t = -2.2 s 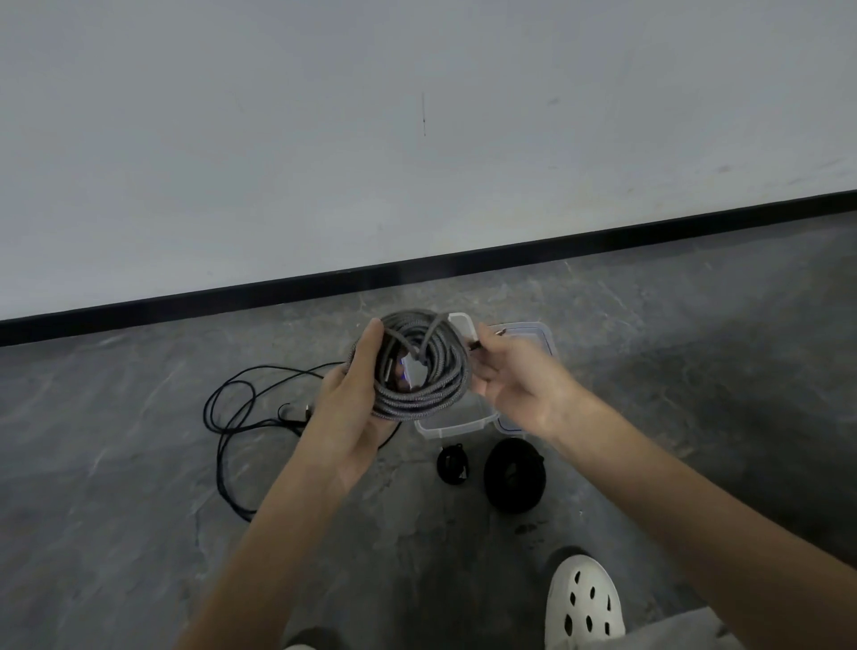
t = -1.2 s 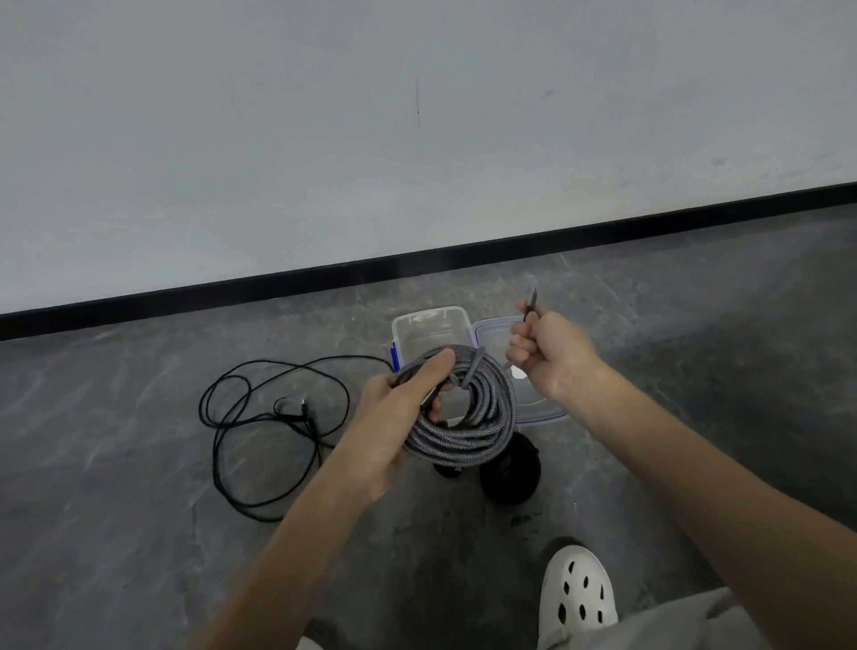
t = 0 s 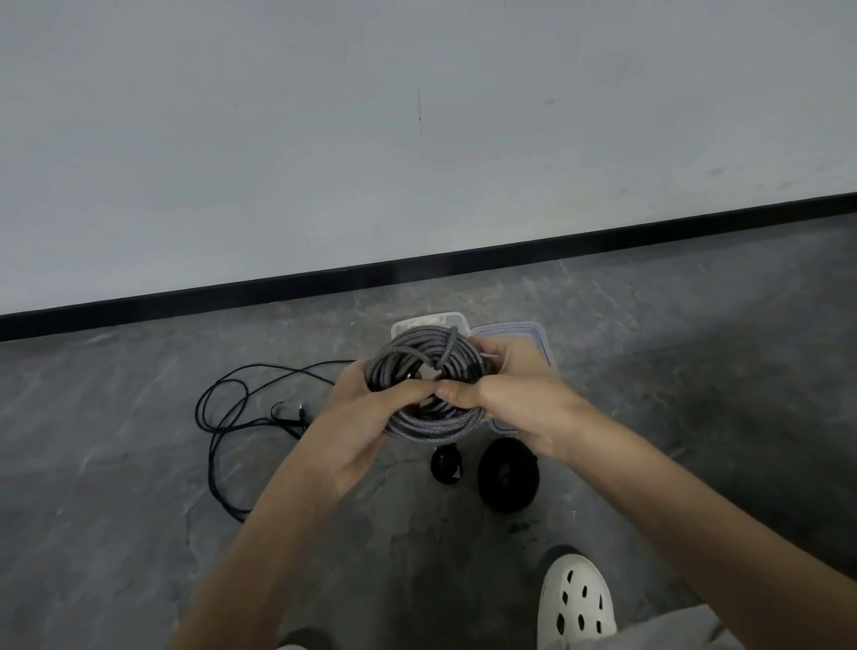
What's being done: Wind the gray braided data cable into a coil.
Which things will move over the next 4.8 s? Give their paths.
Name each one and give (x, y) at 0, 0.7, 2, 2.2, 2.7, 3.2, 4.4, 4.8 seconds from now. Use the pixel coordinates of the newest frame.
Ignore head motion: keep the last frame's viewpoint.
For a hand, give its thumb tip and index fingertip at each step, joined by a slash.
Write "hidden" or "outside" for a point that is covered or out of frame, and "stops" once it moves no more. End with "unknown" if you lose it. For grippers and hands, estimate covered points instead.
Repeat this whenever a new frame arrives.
gray braided data cable: (428, 381) (434, 387) (442, 387) (433, 387) (430, 384) (414, 377) (442, 382) (446, 389)
left hand: (442, 386)/(449, 372) (454, 404)/(455, 374) (434, 391)/(447, 371) (424, 380)/(436, 365) (425, 361)/(432, 356) (404, 351)/(409, 329) (412, 345)/(412, 338) (417, 348)/(414, 343)
right hand: (436, 394)/(435, 360) (445, 398)/(442, 371) (431, 401)/(443, 359) (426, 392)/(433, 361) (427, 374)/(433, 355) (443, 339)/(431, 345) (454, 320)/(451, 334) (445, 334)/(456, 341)

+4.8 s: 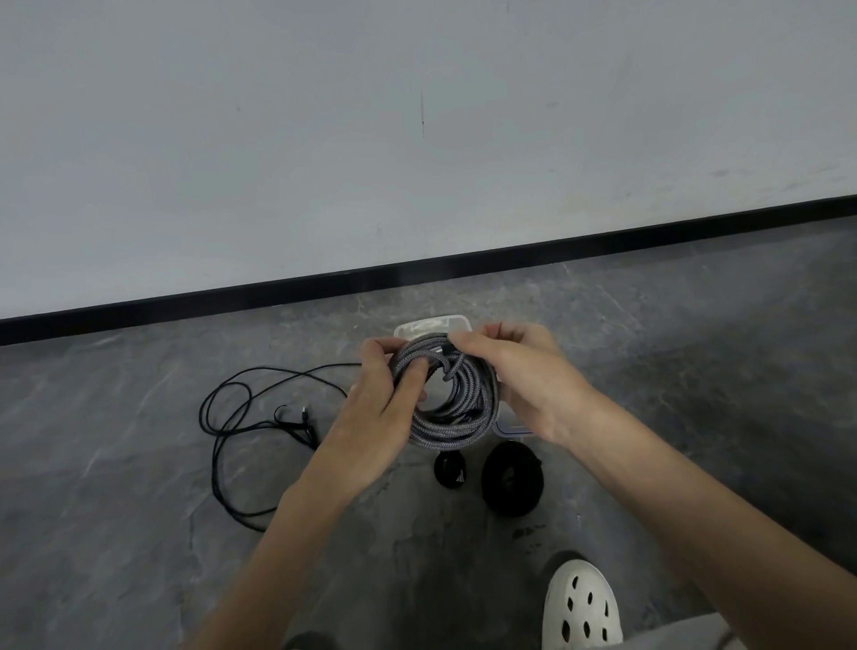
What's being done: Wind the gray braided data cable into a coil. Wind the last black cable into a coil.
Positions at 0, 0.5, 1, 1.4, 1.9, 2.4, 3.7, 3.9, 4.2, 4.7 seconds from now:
gray braided data cable: (449, 393) (451, 407) (435, 405) (442, 399) (448, 390) (424, 370) (452, 503) (457, 516) stops
left hand: (420, 352)/(416, 346) (437, 364)/(441, 353) (407, 387)/(423, 361) (436, 391)/(429, 347) (449, 376)/(444, 346) (388, 338)/(420, 347) (460, 535)/(431, 490) (457, 557)/(438, 504) (461, 552)/(438, 502) (404, 508)/(390, 473)
right hand: (447, 337)/(459, 344) (455, 374)/(449, 329) (427, 371)/(417, 345) (434, 336)/(426, 330) (442, 347)/(435, 326) (448, 360)/(444, 362) (476, 510)/(476, 496) (480, 523)/(480, 510) (477, 525)/(477, 513) (422, 477)/(420, 468)

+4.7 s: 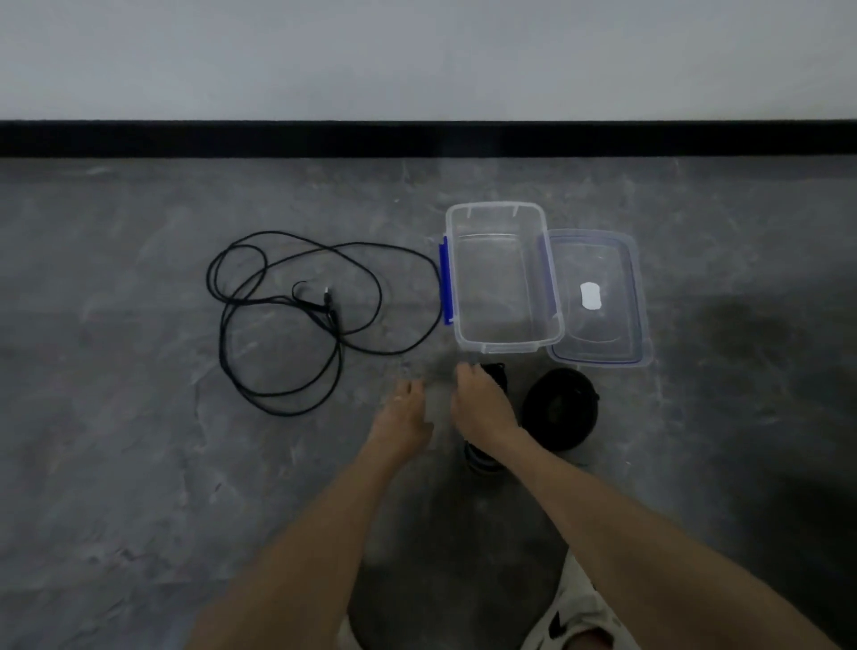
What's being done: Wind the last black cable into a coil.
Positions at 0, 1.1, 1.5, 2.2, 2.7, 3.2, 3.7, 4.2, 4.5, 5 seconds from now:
black USB cable with strap: (308, 307) (323, 316) (332, 316) (419, 386) (477, 367) (579, 306) (635, 305) (614, 203) (492, 180) (417, 278)
left hand: (432, 420)/(420, 379) (320, 323)/(322, 315) (338, 307)/(338, 287) (438, 220)/(464, 149) (452, 141)/(458, 108) (578, 317)/(617, 242) (624, 315)/(675, 346) (709, 100)/outside (495, 6)/outside (389, 48)/(446, 7)
right hand: (460, 391)/(457, 380) (347, 315)/(351, 313) (372, 292)/(367, 293) (498, 326)/(454, 309) (530, 243)/(479, 256) (566, 272)/(561, 304) (591, 266)/(607, 237) (554, 203)/(494, 181) (456, 248)/(436, 286) (405, 364)/(373, 343)

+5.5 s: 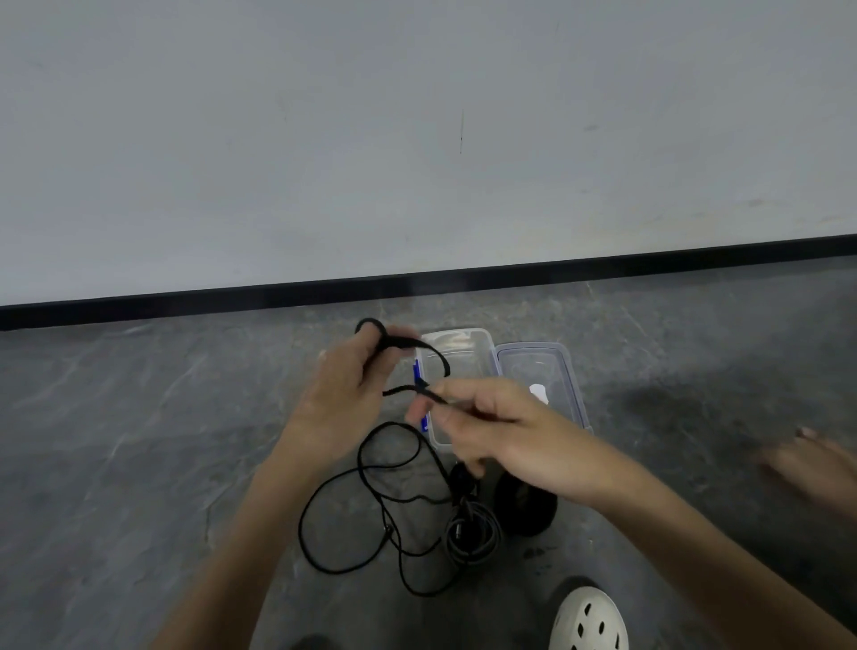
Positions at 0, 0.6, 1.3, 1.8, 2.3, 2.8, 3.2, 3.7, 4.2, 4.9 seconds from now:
black USB cable with strap: (410, 389) (464, 402) (447, 381) (422, 360) (401, 357) (381, 352) (431, 377) (474, 408) (479, 408) (433, 359)
left hand: (389, 350)/(414, 336) (479, 399)/(508, 422) (448, 358)/(490, 363) (421, 330)/(450, 323) (395, 317)/(420, 306) (378, 322)/(398, 316) (426, 360)/(443, 383) (484, 378)/(517, 407) (487, 395)/(523, 409) (452, 353)/(473, 347)
right hand: (434, 407)/(412, 423) (475, 332)/(470, 347) (457, 384)/(448, 404) (410, 416)/(394, 424) (403, 433)/(400, 452) (426, 400)/(397, 416) (467, 355)/(439, 379) (481, 330)/(474, 347) (474, 334)/(459, 347) (430, 408)/(413, 378)

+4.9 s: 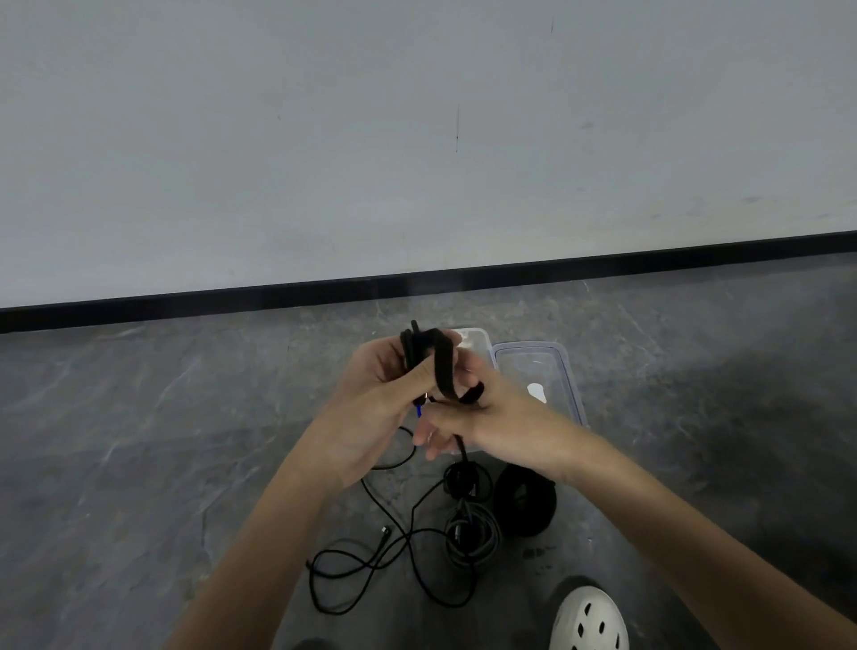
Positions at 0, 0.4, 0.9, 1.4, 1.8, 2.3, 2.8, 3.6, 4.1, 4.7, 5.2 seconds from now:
black USB cable with strap: (430, 359) (417, 352) (397, 339) (412, 359) (460, 406) (475, 420) (454, 390) (414, 340) (396, 334) (437, 384) (469, 414)
left hand: (450, 353)/(471, 347) (413, 329)/(450, 323) (395, 314)/(435, 310) (411, 343)/(442, 347) (466, 379)/(494, 421) (483, 390)/(519, 427) (451, 350)/(499, 379) (410, 309)/(441, 305) (387, 306)/(420, 300) (439, 346)/(448, 407) (483, 381)/(517, 423)
right hand: (428, 409)/(410, 379) (416, 417)/(399, 427) (414, 421)/(407, 446) (440, 391)/(422, 406) (466, 352)/(456, 367) (475, 340)/(458, 349) (464, 398)/(443, 412) (410, 407)/(404, 426) (425, 421)/(425, 430) (467, 378)/(452, 399) (472, 360)/(471, 353)

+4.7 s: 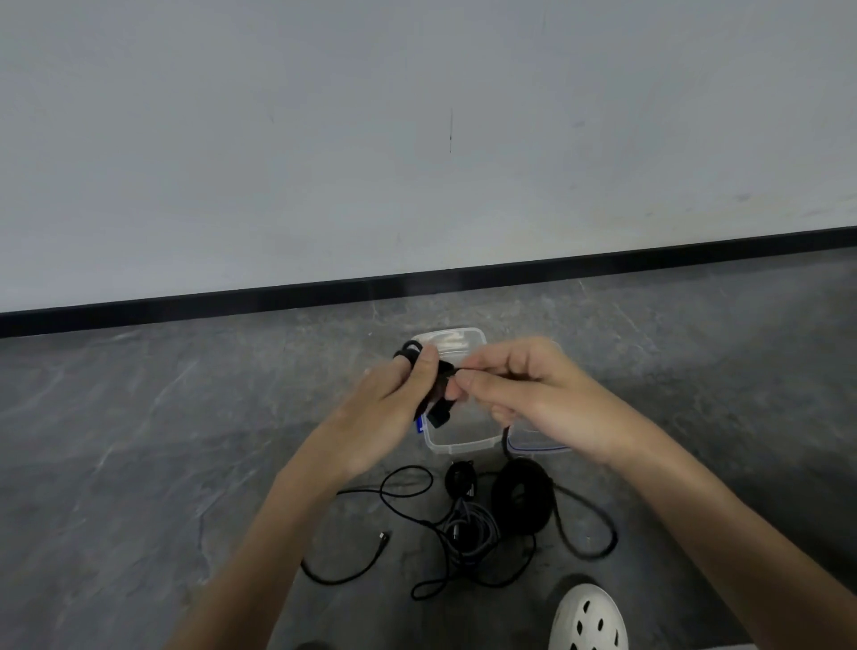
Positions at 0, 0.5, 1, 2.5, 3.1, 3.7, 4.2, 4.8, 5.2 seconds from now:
black USB cable with strap: (433, 383) (465, 414) (455, 406) (377, 330) (384, 340) (444, 398) (439, 391) (437, 380) (440, 383)
left hand: (434, 346)/(443, 407) (478, 380)/(512, 422) (467, 364)/(503, 410) (351, 295)/(401, 288) (391, 322)/(410, 326) (440, 359)/(453, 417) (452, 372)/(464, 405) (450, 351)/(465, 397) (451, 354)/(470, 400)
right hand: (462, 377)/(448, 398) (467, 359)/(466, 352) (458, 348)/(456, 399) (419, 449)/(423, 439) (415, 426)/(408, 433) (482, 426)/(441, 387) (477, 361)/(462, 349) (443, 331)/(474, 335) (466, 315)/(474, 318)

